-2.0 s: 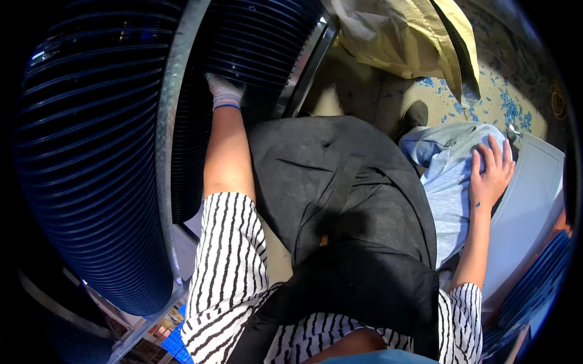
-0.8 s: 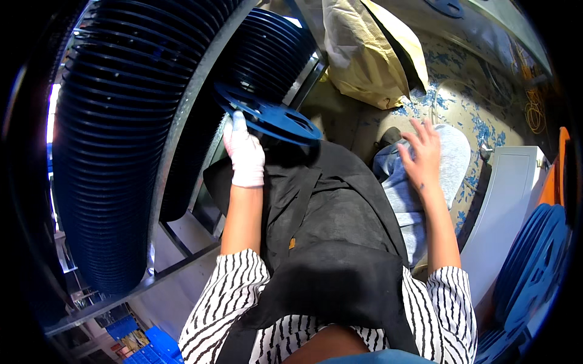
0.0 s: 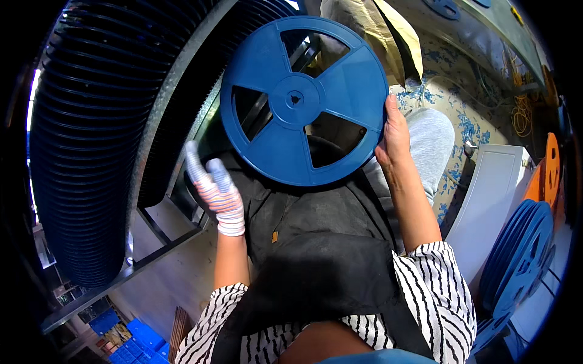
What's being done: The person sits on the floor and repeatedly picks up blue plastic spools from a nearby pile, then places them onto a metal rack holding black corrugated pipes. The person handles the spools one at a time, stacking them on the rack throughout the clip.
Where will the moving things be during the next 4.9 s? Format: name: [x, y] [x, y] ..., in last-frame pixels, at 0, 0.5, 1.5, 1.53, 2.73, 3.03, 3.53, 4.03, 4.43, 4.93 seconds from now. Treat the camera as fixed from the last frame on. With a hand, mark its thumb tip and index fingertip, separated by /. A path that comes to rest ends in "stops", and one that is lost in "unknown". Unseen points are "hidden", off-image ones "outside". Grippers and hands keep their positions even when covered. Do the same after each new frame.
blue plastic spool: [302, 100] [247, 127] [225, 83] [227, 80] [235, 80] [236, 92] [248, 135] [281, 109] [273, 115] [290, 99]
left hand: [225, 156]/[201, 138] [263, 144]/[253, 131] [226, 71]/[225, 66] [225, 70]/[225, 65] [228, 72]/[235, 68] [235, 87]/[246, 80] [244, 144]/[265, 131] [252, 179]/[266, 169] [274, 135]/[265, 121] [295, 134]/[292, 114]
right hand: [392, 95]/[368, 91] [346, 107]/[317, 96] [428, 146]/[427, 139] [428, 147]/[427, 139] [431, 146]/[429, 140] [427, 144]/[425, 139] [336, 118]/[311, 121] [360, 95]/[333, 107] [310, 132]/[296, 123] [318, 154]/[316, 130]

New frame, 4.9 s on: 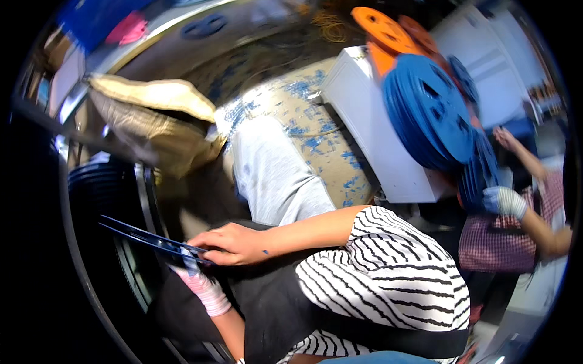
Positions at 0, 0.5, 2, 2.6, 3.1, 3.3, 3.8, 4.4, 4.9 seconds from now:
blue plastic spool: [157, 241] [254, 149] [237, 246] [237, 246] [237, 246] [237, 246] [263, 205] [251, 212] [251, 212]
blue plastic spool: [435, 107] [435, 107] [204, 102] [150, 141] [102, 251] [121, 242] [166, 258] [172, 216] [146, 237]
left hand: [187, 254]/[173, 241] [249, 186]/[198, 147] [171, 243]/[152, 230] [153, 212]/[114, 201] [146, 256]/[136, 213] [141, 270]/[157, 225] [162, 279]/[182, 244] [163, 243]/[190, 211] [159, 281]/[133, 275]
right hand: [208, 260]/[190, 246] [392, 142]/[395, 128] [297, 98]/[293, 107] [269, 104]/[244, 127] [224, 240]/[184, 196] [239, 155]/[235, 124] [263, 152]/[260, 127] [253, 163]/[238, 162] [198, 223]/[185, 213]

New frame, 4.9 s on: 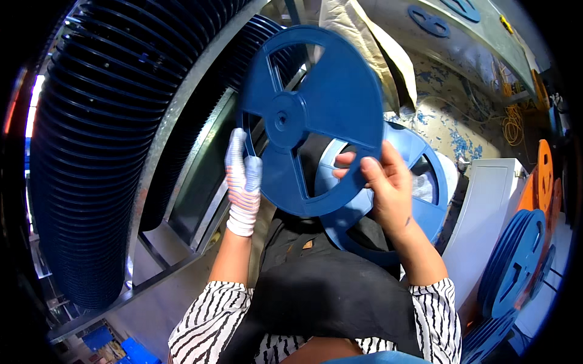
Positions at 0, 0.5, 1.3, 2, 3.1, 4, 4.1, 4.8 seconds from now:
blue plastic spool: [387, 193] [387, 193] [382, 195] [378, 189] [350, 152] [323, 141] [320, 142] [305, 148]
blue plastic spool: [308, 121] [226, 152] [231, 101] hidden hidden hidden hidden hidden
left hand: [260, 158]/[238, 130] [232, 156]/[241, 153] [223, 92]/[231, 88] [221, 114]/[227, 112] [340, 175]/[317, 136] [303, 146]/[345, 144] [300, 147]/[341, 145] [213, 188]/[217, 177]
right hand: [365, 158]/[355, 141] [378, 146]/[375, 123] [428, 182]/[435, 162] [432, 175]/[440, 150] [326, 248]/[370, 190] [426, 186]/[431, 176] [422, 184]/[427, 173] [390, 156]/[370, 154]

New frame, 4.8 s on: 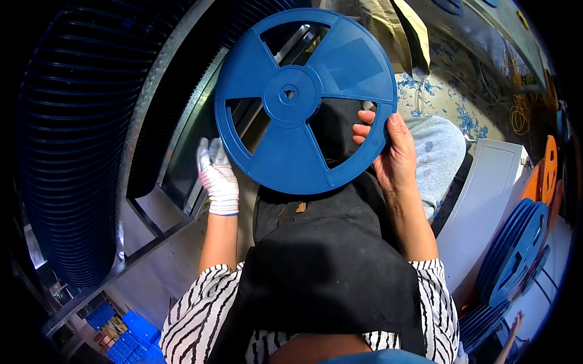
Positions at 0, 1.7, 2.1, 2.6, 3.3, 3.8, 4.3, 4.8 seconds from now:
blue plastic spool: [302, 100] [243, 125] [219, 88] [220, 66] [228, 62] [228, 69] [214, 141] [228, 114]
left hand: [203, 147]/[208, 137] [266, 135]/[255, 120] [221, 81]/[229, 79] [214, 52]/[220, 45] [222, 49]/[233, 47] [222, 58]/[232, 52] [202, 160]/[232, 150] [202, 134]/[237, 121]
right hand: [398, 114]/[375, 110] [450, 137]/[448, 125] [436, 139]/[432, 128] [430, 141]/[427, 130] [427, 138]/[423, 129] [425, 137]/[422, 128] [297, 116]/[305, 92] [299, 106]/[291, 110]

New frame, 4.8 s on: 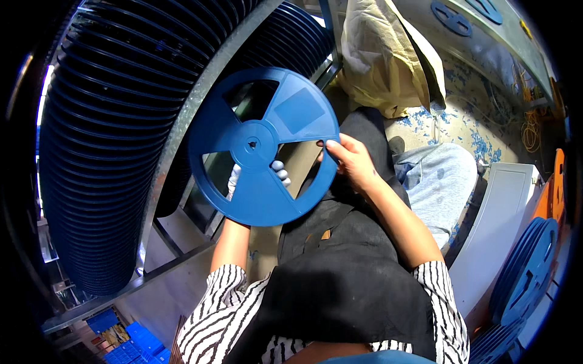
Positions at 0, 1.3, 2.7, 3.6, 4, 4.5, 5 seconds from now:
blue plastic spool: [261, 146] [246, 112] hidden hidden hidden hidden hidden
blue plastic spool: [530, 273] [530, 273] [530, 273] [520, 252] [515, 251] [463, 181] [401, 166]
stack of blue plastic spools: [517, 269] [517, 269] [517, 269] [510, 246] [508, 245] [458, 173] [399, 159]
left hand: [234, 162]/[268, 152] [246, 104]/[258, 104] [317, 100]/[304, 85] [534, 179]/[533, 171] [537, 202]/[531, 203] [432, 113]/[437, 113] [327, 94]/[354, 95]
right hand: [329, 141]/[320, 144] [458, 176]/[459, 166] [463, 178]/[474, 165] [507, 307]/[502, 308] [498, 307]/[496, 308] [492, 284]/[498, 257] [490, 219]/[478, 182]

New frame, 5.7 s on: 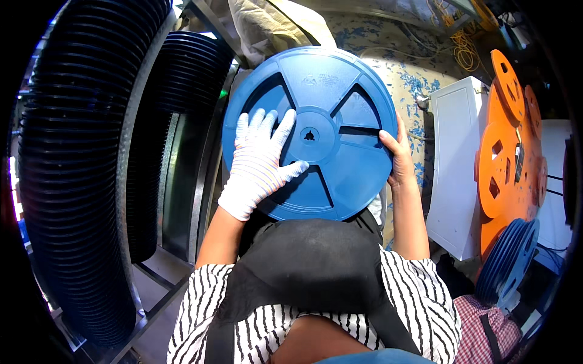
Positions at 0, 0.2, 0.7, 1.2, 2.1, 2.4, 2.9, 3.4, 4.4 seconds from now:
blue plastic spool: [310, 135] [315, 134] [203, 51] [248, 61] [197, 165] [185, 154] [180, 136] [178, 127] hidden
stack of blue plastic spools: [311, 135] [314, 134] [326, 123] [370, 128] [392, 137] [395, 138] [398, 141] [399, 142] [364, 126]
left hand: [304, 165]/[292, 111] [297, 164]/[305, 115] [205, 80]/[250, 57] [221, 75]/[273, 59] [188, 166]/[204, 154] [184, 149]/[196, 142] [175, 130]/[181, 125] [167, 119]/[172, 115] [366, 151]/[357, 101]
right hand: [385, 131]/[392, 112] [410, 126]/[392, 112] [408, 127]/[402, 116] [437, 158]/[437, 147] [451, 174]/[444, 164] [453, 175]/[445, 165] [453, 174]/[445, 165] [452, 172]/[446, 163] [442, 170]/[439, 157]

